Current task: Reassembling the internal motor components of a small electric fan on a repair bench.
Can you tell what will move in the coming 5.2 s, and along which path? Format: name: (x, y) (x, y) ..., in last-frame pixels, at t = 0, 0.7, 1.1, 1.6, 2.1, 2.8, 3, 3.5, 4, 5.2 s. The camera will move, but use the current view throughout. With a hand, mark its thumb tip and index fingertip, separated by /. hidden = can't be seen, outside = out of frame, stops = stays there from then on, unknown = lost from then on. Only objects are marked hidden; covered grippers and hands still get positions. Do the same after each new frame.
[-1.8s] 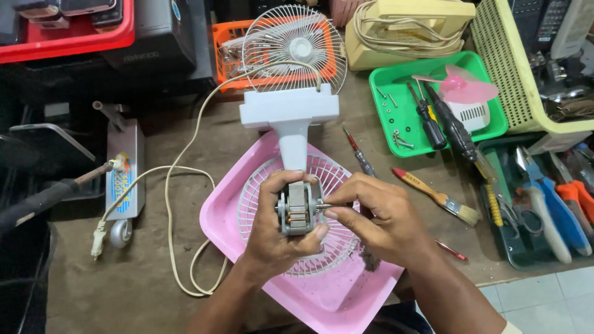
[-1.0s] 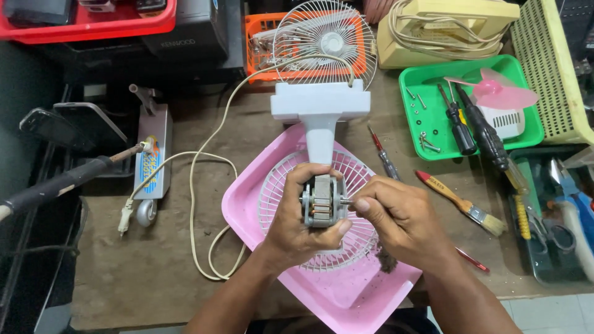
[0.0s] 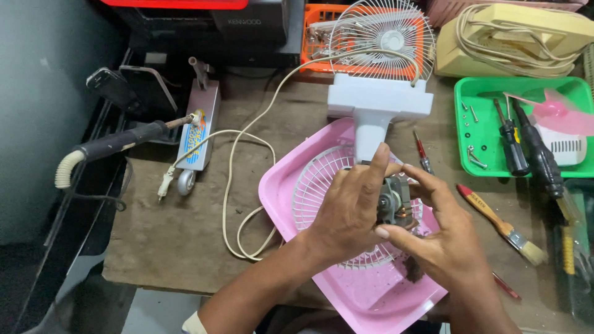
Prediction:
small metal fan motor: (394, 201) (397, 196) (393, 196) (386, 196) (381, 195) (388, 200) (387, 199) (387, 200) stops
left hand: (411, 220)/(381, 155) (411, 224)/(396, 163) (406, 227)/(397, 168) (405, 235)/(395, 168) (400, 232)/(393, 167) (406, 239)/(401, 175) (405, 238)/(401, 174) (405, 237)/(400, 175) (404, 237)/(399, 174) (409, 236)/(402, 175)
right hand: (380, 231)/(407, 167) (400, 214)/(409, 164) (392, 216)/(407, 164) (424, 211)/(412, 175) (412, 211)/(405, 207) (515, 134)/(511, 134) (504, 140)/(497, 142) (505, 144)/(500, 142) (474, 133)/(476, 135) (475, 126)/(473, 126)

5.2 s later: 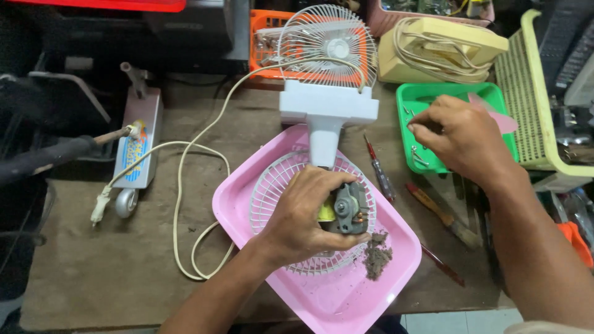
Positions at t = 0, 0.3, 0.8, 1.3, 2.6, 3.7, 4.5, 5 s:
small metal fan motor: (345, 208) (344, 212) (340, 214) (338, 218) (338, 209) (337, 205) (341, 208) (341, 210)
left hand: (365, 239)/(354, 180) (365, 242)/(353, 182) (362, 246)/(350, 183) (353, 248)/(351, 187) (350, 246)/(346, 181) (345, 250)/(314, 198) (348, 253)/(322, 201) (345, 255)/(333, 198)
right hand: (415, 128)/(414, 129) (353, 210)/(349, 198) (351, 224)/(341, 211) (352, 251)/(339, 217) (360, 218)/(358, 230) (356, 224)/(349, 180) (360, 227)/(355, 183) (360, 230)/(353, 187)

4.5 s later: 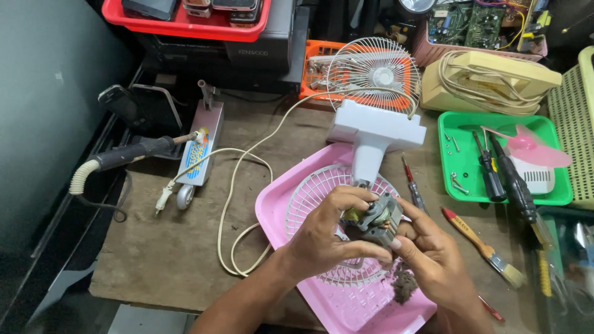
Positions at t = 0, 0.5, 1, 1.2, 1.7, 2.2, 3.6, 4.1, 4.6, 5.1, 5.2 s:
left hand: (383, 261)/(363, 208) (381, 262)/(374, 205) (380, 267)/(372, 183) (384, 266)/(374, 198) (382, 259)/(387, 193) (388, 258)/(384, 193) (378, 222)/(383, 184) (379, 214)/(385, 183) (374, 220)/(387, 173) (370, 238)/(387, 192) (370, 231)/(381, 182)
right hand: (395, 240)/(393, 199) (395, 243)/(391, 202) (397, 246)/(393, 202) (399, 247)/(395, 202) (396, 245)/(392, 200) (391, 244)/(386, 209) (371, 243)/(382, 196) (366, 248)/(383, 193) (375, 241)/(394, 192) (397, 239)/(404, 190) (395, 239)/(403, 190)

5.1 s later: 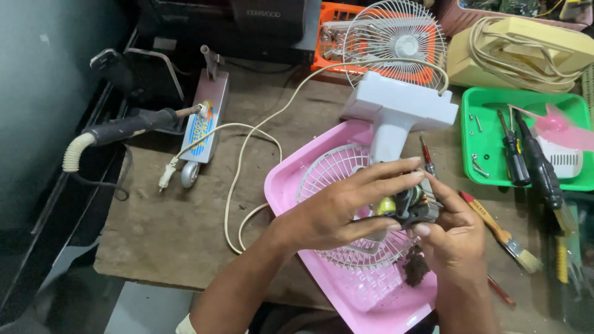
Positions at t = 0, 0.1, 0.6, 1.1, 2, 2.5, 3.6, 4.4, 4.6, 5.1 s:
small metal fan motor: (413, 201) (410, 199) (408, 199) (413, 201) (393, 201) (390, 212) (401, 217) (400, 204) (394, 197) (382, 194)
left hand: (396, 226)/(419, 177) (396, 219)/(412, 166) (402, 223)/(404, 164) (399, 221)/(410, 183) (410, 224)/(392, 181) (397, 236)/(399, 194) (400, 246)/(391, 218) (403, 238)/(395, 204) (400, 231)/(386, 199) (391, 215)/(367, 191)
right hand: (418, 226)/(426, 174) (416, 226)/(425, 174) (412, 231)/(425, 174) (409, 234)/(427, 176) (419, 239)/(410, 188) (408, 223)/(406, 177) (421, 217)/(402, 192) (388, 236)/(406, 173) (387, 231)/(403, 166) (364, 229)/(401, 171)

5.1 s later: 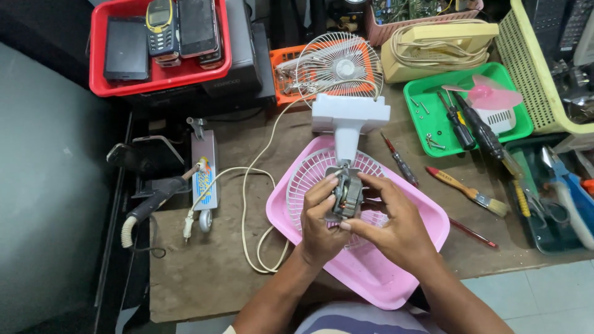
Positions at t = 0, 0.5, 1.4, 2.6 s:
small metal fan motor: (347, 197) (358, 200) (370, 203) (362, 205)
left hand: (358, 210)/(333, 199) (358, 212)/(350, 205) (354, 220)/(359, 177) (353, 205)/(372, 187)
right hand: (344, 226)/(358, 175) (350, 221)/(364, 176) (371, 223)/(369, 181) (367, 225)/(379, 174)

